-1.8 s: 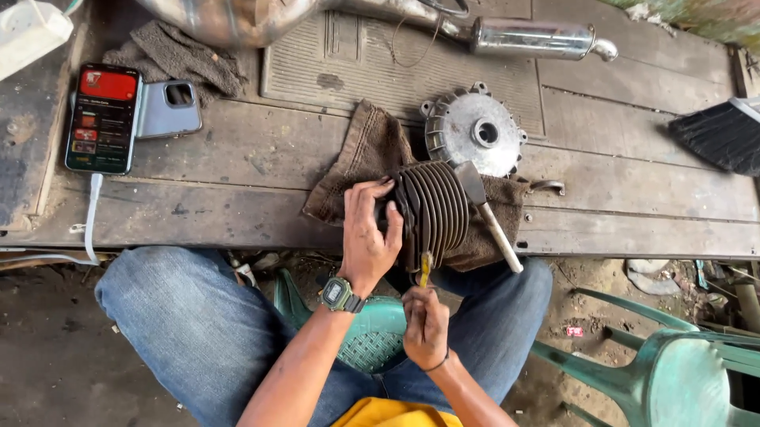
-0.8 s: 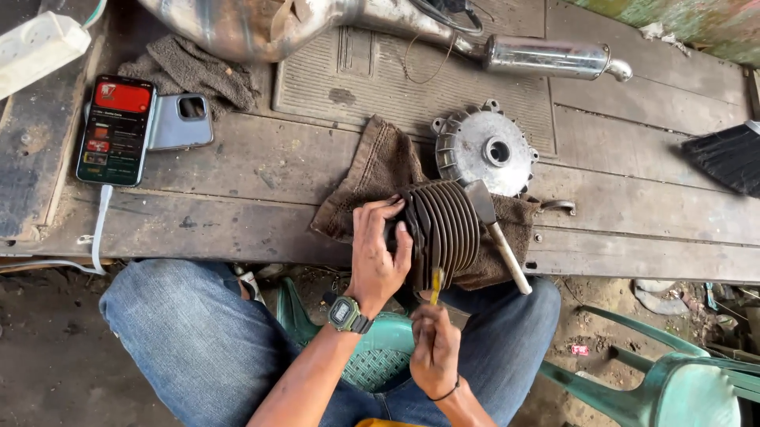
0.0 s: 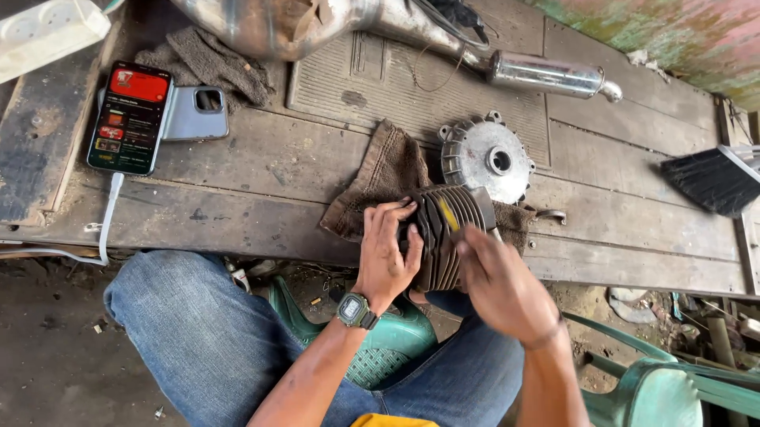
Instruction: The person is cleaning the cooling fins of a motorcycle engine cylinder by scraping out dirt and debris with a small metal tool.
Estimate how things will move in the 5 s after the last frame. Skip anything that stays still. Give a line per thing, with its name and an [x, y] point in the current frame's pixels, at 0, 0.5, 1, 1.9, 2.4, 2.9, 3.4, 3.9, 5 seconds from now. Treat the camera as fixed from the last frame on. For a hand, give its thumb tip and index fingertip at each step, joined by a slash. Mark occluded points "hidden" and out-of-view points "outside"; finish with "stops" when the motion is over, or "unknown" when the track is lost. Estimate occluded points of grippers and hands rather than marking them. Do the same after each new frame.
finned metal engine cylinder: [444, 235] [442, 237] [440, 236] [444, 237] [450, 223] [449, 216] [442, 217] [442, 217] [444, 223]
small yellow-handled wire brush: [456, 230] [454, 214] [452, 214] [475, 193] [576, 261] [501, 225] [483, 217] [465, 210] [470, 191]
right hand: [467, 249]/[448, 261] [464, 232]/[472, 231] [466, 247]/[460, 255] [484, 230]/[462, 222] [571, 269]/[591, 243] [506, 235]/[498, 208] [487, 220]/[462, 198] [495, 248]/[461, 207] [492, 219]/[475, 184]

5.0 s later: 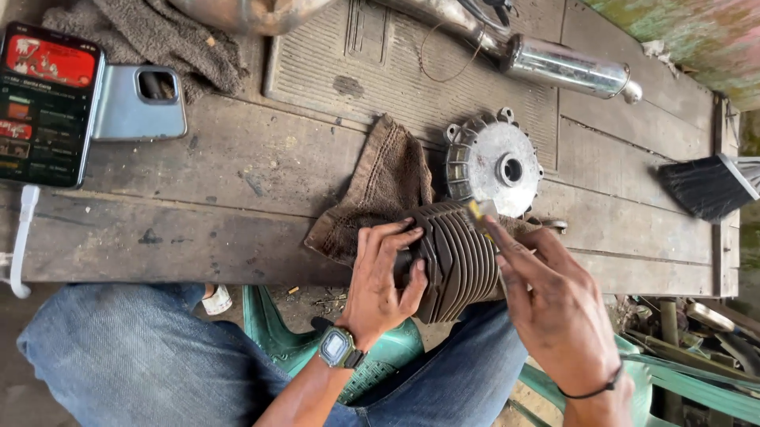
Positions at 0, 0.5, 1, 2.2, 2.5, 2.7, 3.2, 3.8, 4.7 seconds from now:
finned metal engine cylinder: [452, 262] [457, 269] [454, 273] [489, 266] [485, 265] [481, 267] [493, 267] [478, 265] [452, 266]
small yellow-handled wire brush: [487, 230] [490, 327] [473, 334] [506, 294] [502, 293] [498, 294] [506, 277] [479, 259] [470, 257]
left hand: [420, 260]/[417, 233] [423, 264]/[419, 235] [416, 260]/[420, 235] [494, 305]/[474, 224] [485, 303]/[469, 226] [473, 300]/[468, 226] [511, 305]/[466, 226] [474, 280]/[458, 219] [443, 266]/[431, 209]
right hand: [510, 266]/[494, 223] [498, 358]/[499, 322] [478, 357]/[468, 335] [509, 302]/[502, 274] [502, 301]/[495, 268] [495, 300]/[495, 270] [505, 279]/[502, 250] [470, 271]/[487, 242] [464, 255]/[471, 230]

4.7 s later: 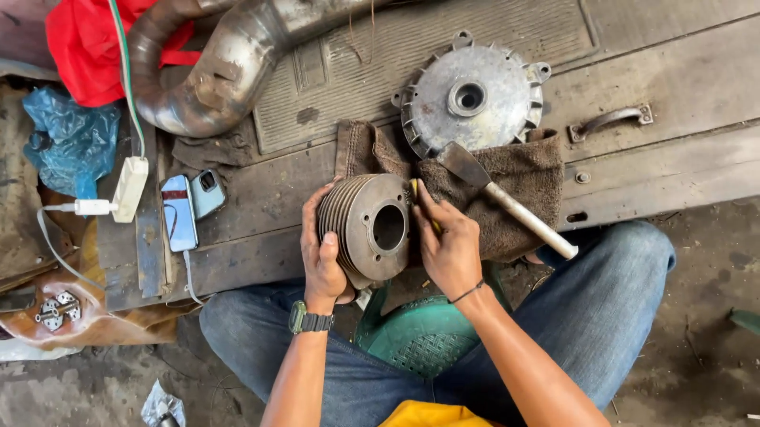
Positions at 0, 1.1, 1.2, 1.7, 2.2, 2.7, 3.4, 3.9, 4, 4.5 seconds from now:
finned metal engine cylinder: [366, 228] [361, 240] [355, 241] [370, 246] [364, 240] [365, 237] [361, 234] [366, 232] [367, 235] [362, 237]
small yellow-handled wire brush: [427, 211] [431, 252] [428, 257] [439, 261] [451, 248] [457, 239] [485, 225] [474, 220] [451, 262] [462, 241]
left hand: [329, 231]/[327, 187] [328, 243]/[326, 188] [315, 246]/[312, 196] [324, 251]/[336, 210] [319, 243]/[329, 197] [379, 303]/[328, 202] [372, 297]/[327, 201] [380, 296]/[332, 201] [380, 299]/[330, 203] [377, 296]/[324, 211]
right hand: [419, 212]/[417, 185] [423, 222]/[426, 212] [425, 235]/[407, 223] [437, 251]/[421, 268] [447, 249]/[455, 251] [420, 239]/[436, 254] [458, 217]/[474, 236] [452, 204]/[470, 230] [418, 254]/[424, 273] [436, 225]/[446, 245]

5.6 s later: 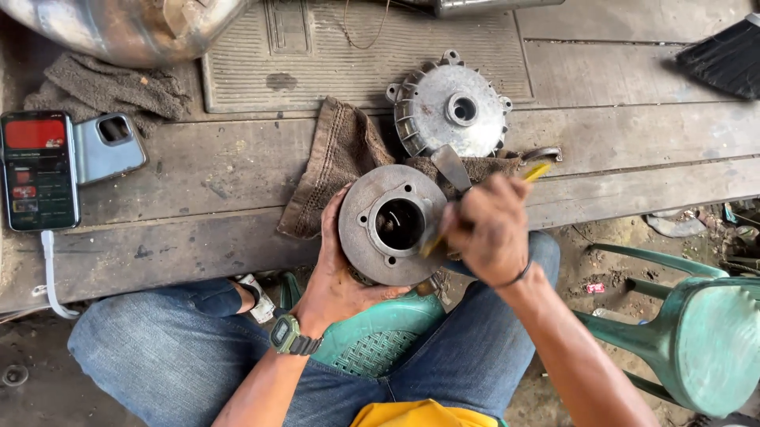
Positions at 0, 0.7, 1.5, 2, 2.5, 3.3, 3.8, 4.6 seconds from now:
small yellow-handled wire brush: [483, 210] [477, 165] [481, 169] [479, 161] [471, 181] [451, 216] [447, 193] [438, 183]
left hand: [410, 290]/[343, 192] [405, 292]/[347, 186] [405, 292]/[352, 188] [402, 292]/[351, 186] [401, 291]/[352, 186] [395, 251]/[361, 175] stops
right hand: [450, 208]/[468, 224] [448, 163]/[468, 179] [448, 178]/[465, 186] [444, 169]/[460, 175] [442, 190]/[456, 203] [471, 236]/[448, 199] [475, 225]/[445, 202] [440, 200]/[430, 187]

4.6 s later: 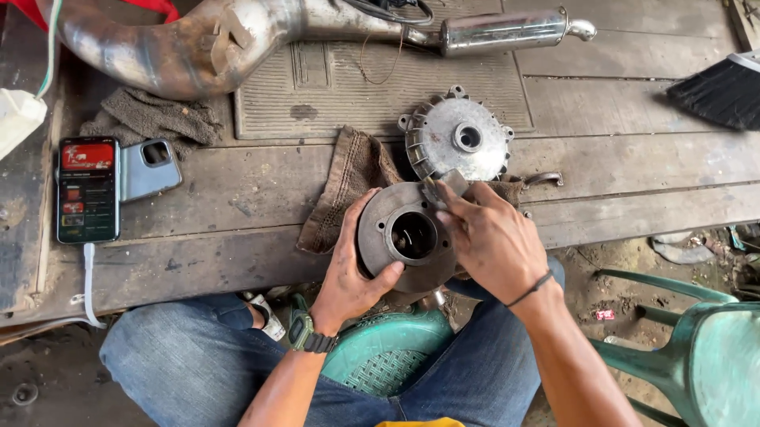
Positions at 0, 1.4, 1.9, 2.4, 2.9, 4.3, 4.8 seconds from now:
finned metal engine cylinder: [407, 240] [405, 239] [414, 229] [426, 238] [429, 241] [434, 223] [429, 220]
small yellow-handled wire brush: [446, 202] [496, 235] [470, 276] [486, 297] [466, 297] [474, 280] [459, 273]
left hand: [405, 265]/[373, 194] [406, 301]/[367, 195] [421, 274]/[358, 201] [450, 265]/[371, 206] [451, 254]/[379, 196] [452, 285]/[387, 198] [446, 281]/[382, 200]
right hand: [448, 217]/[439, 206] [500, 245]/[492, 226] [463, 274]/[460, 259] [461, 278]/[465, 258] [442, 280]/[449, 271] [479, 289]/[469, 268] [465, 281]/[459, 259]

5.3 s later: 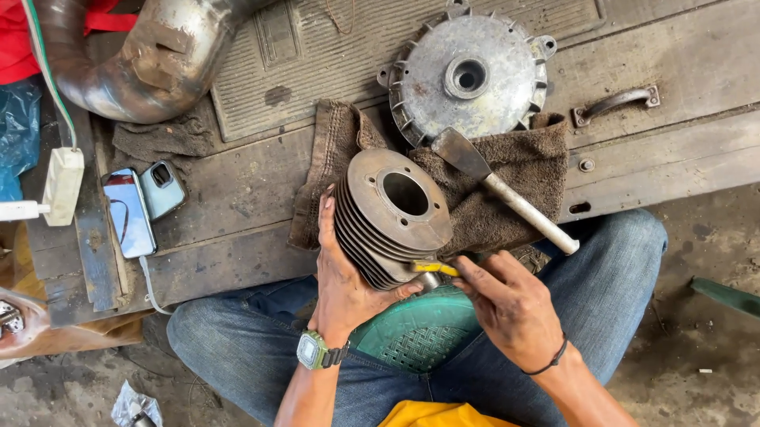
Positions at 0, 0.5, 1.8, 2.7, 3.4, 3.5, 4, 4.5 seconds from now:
finned metal engine cylinder: [392, 216] [394, 222] [393, 222] [396, 224] [394, 225] [396, 228] [388, 236] [396, 243]
small yellow-handled wire brush: [458, 273] [473, 273] [432, 282] [492, 272] [435, 285] [446, 294] [454, 309] [433, 305]
left hand: [420, 289]/[324, 204] [423, 291]/[329, 210] [422, 289]/[327, 210] [432, 292]/[330, 210] [426, 291]/[331, 216] [429, 292]/[335, 217] [436, 299]/[337, 229] [449, 297]/[365, 253]
right hand: [460, 281]/[456, 259] [473, 280]/[473, 260] [433, 290]/[428, 264] [490, 274]/[491, 274] [432, 292]/[437, 282] [443, 298]/[448, 292] [455, 316]/[459, 314] [432, 316]/[441, 320]

